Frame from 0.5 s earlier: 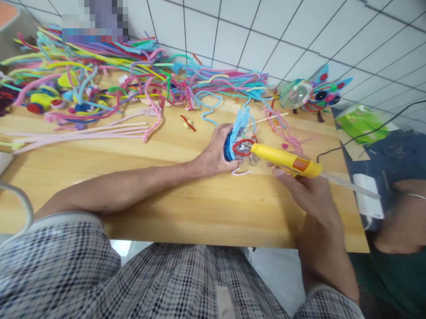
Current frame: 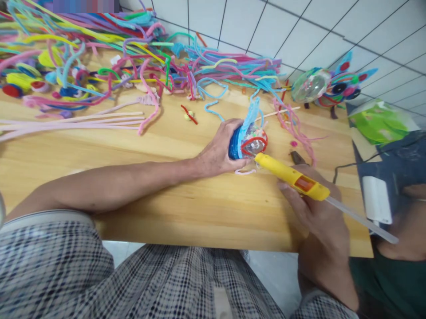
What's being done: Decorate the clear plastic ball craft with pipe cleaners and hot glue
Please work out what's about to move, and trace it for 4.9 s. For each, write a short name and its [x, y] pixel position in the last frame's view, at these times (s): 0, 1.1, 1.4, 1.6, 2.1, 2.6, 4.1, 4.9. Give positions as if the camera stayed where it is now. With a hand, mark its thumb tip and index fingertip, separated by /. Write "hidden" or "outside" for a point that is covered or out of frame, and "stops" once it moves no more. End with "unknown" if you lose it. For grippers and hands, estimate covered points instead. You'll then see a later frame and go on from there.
yellow hot glue gun: [293, 177] [287, 174] [287, 175] [286, 175] [287, 175] [289, 174] [347, 158] [347, 158]
short bent pale pink pipe cleaner: [244, 172] [244, 172] [244, 172] [244, 172] [244, 172] [244, 172] [244, 172] [258, 170]

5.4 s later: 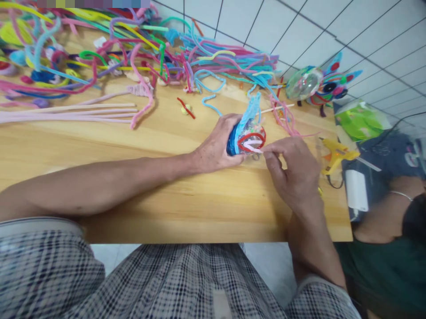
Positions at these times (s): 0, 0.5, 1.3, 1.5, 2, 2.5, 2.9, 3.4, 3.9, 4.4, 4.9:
left hand: [248, 162]/[248, 119] [247, 161]/[247, 119] [242, 152]/[249, 121] stops
right hand: [265, 153]/[258, 155] [262, 152]/[255, 152] [261, 151]/[255, 150] [260, 152]/[254, 146] [256, 155]/[247, 151] [256, 153]/[244, 152] [255, 152]/[244, 152] [256, 153]/[247, 151] [259, 152]/[254, 151] stops

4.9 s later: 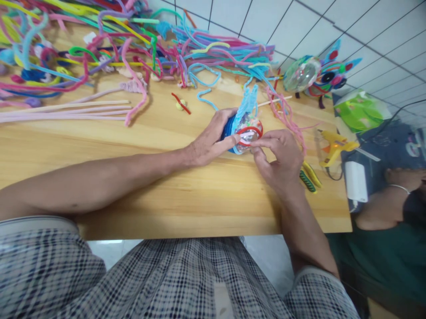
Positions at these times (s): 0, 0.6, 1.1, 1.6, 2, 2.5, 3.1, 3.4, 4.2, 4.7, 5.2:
left hand: [240, 144]/[244, 114] [240, 149]/[246, 117] [240, 152]/[247, 117] [241, 153]/[248, 119] [241, 153]/[249, 118] [244, 152]/[249, 119] [244, 145]/[247, 119] [244, 145]/[247, 119] [242, 142]/[245, 118] [239, 143]/[241, 117] [238, 142]/[240, 117]
right hand: [256, 147]/[250, 146] [257, 142]/[254, 139] [256, 139]/[253, 144] [257, 140]/[255, 145] [255, 139]/[256, 145] [255, 140]/[257, 146] [255, 141]/[253, 141] [254, 141]/[250, 141] [254, 142]/[250, 139] [270, 138]/[273, 131] [258, 141]/[258, 144]

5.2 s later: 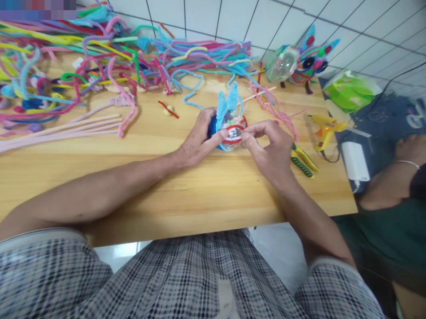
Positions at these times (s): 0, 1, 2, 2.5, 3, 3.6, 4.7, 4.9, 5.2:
left hand: [225, 138]/[224, 114] [225, 137]/[227, 111] [226, 136]/[228, 113] [228, 133]/[229, 115] [227, 135]/[229, 113] [228, 139]/[231, 112] [229, 137]/[232, 108] [228, 136]/[233, 110] [228, 137]/[234, 113]
right hand: [242, 134]/[243, 137] [238, 137]/[235, 133] [236, 140]/[227, 127] [238, 138]/[232, 129] [239, 139]/[235, 138] [239, 140]/[234, 140] [240, 139]/[235, 138] [238, 141]/[235, 137] [237, 144]/[233, 140]

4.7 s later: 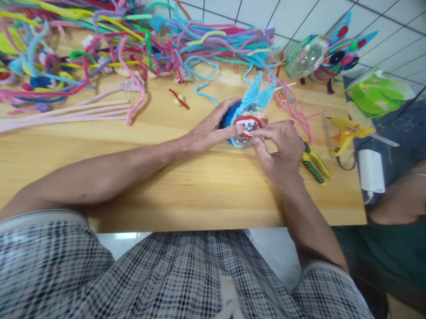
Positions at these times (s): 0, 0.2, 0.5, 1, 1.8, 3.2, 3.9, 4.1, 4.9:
left hand: [243, 134]/[248, 103] [242, 132]/[248, 105] [242, 134]/[249, 108] [243, 134]/[249, 109] [242, 134]/[249, 109] [243, 138]/[251, 112] stops
right hand: [253, 137]/[249, 135] [251, 139]/[249, 134] [250, 142]/[247, 137] [254, 140]/[256, 137] [255, 142]/[258, 144] [258, 143]/[246, 141] stops

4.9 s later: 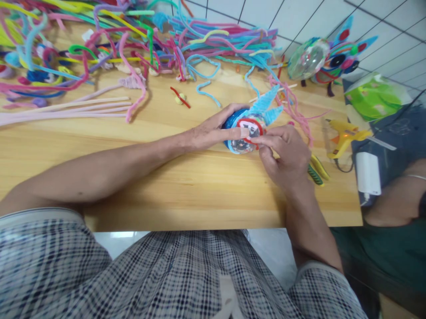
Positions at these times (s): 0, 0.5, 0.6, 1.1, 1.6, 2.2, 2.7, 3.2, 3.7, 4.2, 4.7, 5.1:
short bent pale pink pipe cleaner: [246, 128] [245, 126] [246, 126] [245, 124] [244, 123] [245, 123] [244, 123] [246, 125] [243, 123] [237, 125] stops
left hand: [245, 136]/[254, 111] [246, 143]/[247, 105] [247, 140]/[248, 106] [246, 136]/[248, 108] [246, 134]/[248, 109] [248, 137]/[250, 108] [252, 139]/[251, 109] [252, 144]/[257, 112] [251, 139]/[252, 111] [248, 139]/[239, 105] [249, 141]/[242, 105] [249, 142]/[243, 105]
right hand: [261, 143]/[250, 140] [259, 143]/[248, 140] [259, 143]/[248, 140] [261, 142]/[253, 141] [259, 142]/[253, 138] [259, 141]/[252, 140] [255, 144]/[252, 141] [257, 143]/[257, 146] [259, 135]/[261, 133] [258, 144]/[256, 141] [256, 145]/[250, 139] [255, 146]/[246, 137]

